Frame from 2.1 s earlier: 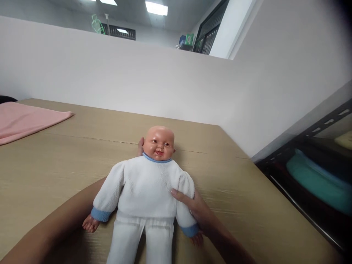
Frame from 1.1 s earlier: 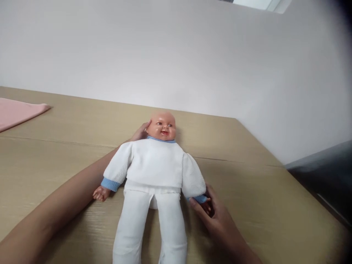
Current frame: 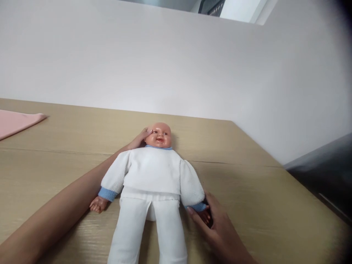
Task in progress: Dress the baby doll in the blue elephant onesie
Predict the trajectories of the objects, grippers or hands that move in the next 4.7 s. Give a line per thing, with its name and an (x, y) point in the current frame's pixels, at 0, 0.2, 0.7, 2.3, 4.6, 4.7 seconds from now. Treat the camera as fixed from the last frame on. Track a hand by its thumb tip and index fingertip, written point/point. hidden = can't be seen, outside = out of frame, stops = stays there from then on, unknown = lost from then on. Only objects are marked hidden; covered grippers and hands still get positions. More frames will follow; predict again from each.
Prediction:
baby doll in white clothes: (151, 188) (151, 188) (151, 188) (151, 195) (136, 240) (136, 240)
left hand: (150, 129)/(154, 128) (149, 129)/(152, 129) (150, 128)/(153, 130) (141, 141)/(140, 135) unknown
right hand: (189, 205)/(189, 196) (189, 205)/(189, 196) (189, 204)/(190, 197) (198, 192)/(195, 179) unknown

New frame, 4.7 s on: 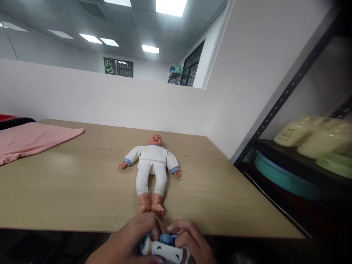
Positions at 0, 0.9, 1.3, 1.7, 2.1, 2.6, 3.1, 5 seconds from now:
blue elephant onesie: (164, 250) (165, 234) (161, 235) (152, 234) (157, 229) (158, 232) (155, 234) (153, 216)
left hand: outside/(158, 244) (162, 204)/(160, 204) (150, 245)/(156, 215) (149, 213)/(158, 209) (146, 238)/(160, 233) (139, 257)/(159, 242) (147, 232)/(155, 234) (137, 210)/(137, 197)
right hand: (171, 253)/(175, 252) (174, 204)/(175, 199) (167, 219)/(158, 202) outside/(146, 212) (165, 247)/(157, 221) (172, 235)/(154, 220) outside/(147, 222) unknown

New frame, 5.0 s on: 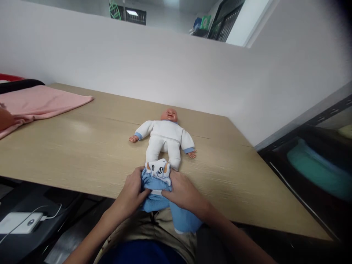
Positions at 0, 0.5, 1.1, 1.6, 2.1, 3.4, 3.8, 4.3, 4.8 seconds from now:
blue elephant onesie: (164, 194) (163, 190) (167, 175) (168, 172) (175, 174) (182, 173) (181, 178) (176, 180) (176, 173)
left hand: (147, 185)/(148, 173) (146, 183)/(149, 167) (151, 167)/(154, 163) (147, 156)/(145, 158) (175, 163)/(172, 153) (170, 170)/(181, 152) (172, 168)/(178, 161) (176, 165)/(176, 165) (173, 167)/(174, 167)

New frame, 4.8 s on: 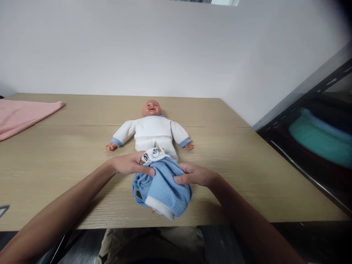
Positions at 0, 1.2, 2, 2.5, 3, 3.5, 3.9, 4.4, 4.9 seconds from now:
blue elephant onesie: (162, 183) (171, 189) (166, 187) (166, 177) (161, 174) (155, 160) (155, 160) (154, 158) (153, 153)
left hand: (156, 178)/(161, 175) (164, 185)/(167, 171) (162, 186)/(171, 169) (170, 185)/(166, 173) (145, 179)/(139, 175) (141, 151)/(136, 151) (141, 155)/(140, 152) (136, 149)/(136, 150) (140, 138)/(137, 140)

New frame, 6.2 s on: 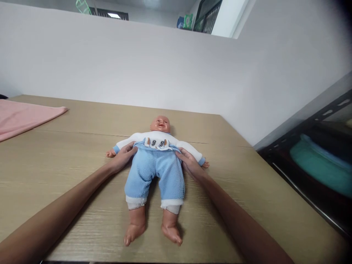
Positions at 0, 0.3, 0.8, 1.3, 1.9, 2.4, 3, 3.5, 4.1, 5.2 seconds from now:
left hand: (141, 146)/(146, 145) (139, 159)/(143, 153) (140, 148)/(145, 148) (136, 148)/(138, 150) (140, 142)/(139, 146) (136, 142)/(135, 146) (132, 151)/(132, 149) (127, 137)/(128, 143) (137, 133)/(136, 138) (145, 130)/(143, 135)
right hand: (175, 152)/(172, 151) (177, 164)/(177, 161) unknown

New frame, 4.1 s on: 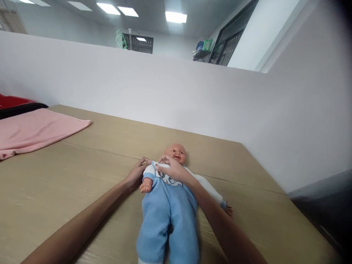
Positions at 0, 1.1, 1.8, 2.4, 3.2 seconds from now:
blue elephant onesie: (169, 210) (170, 210) (173, 204) (174, 204) (173, 207)
left hand: (153, 161)/(150, 165) (160, 159)/(158, 162) (156, 175)/(163, 167) (156, 171)/(161, 168) (202, 182)/(199, 179)
right hand: (153, 168)/(159, 164) (164, 159)/(171, 162) (172, 163)/(177, 165) (204, 189)/(204, 187) (219, 185)/(222, 176)

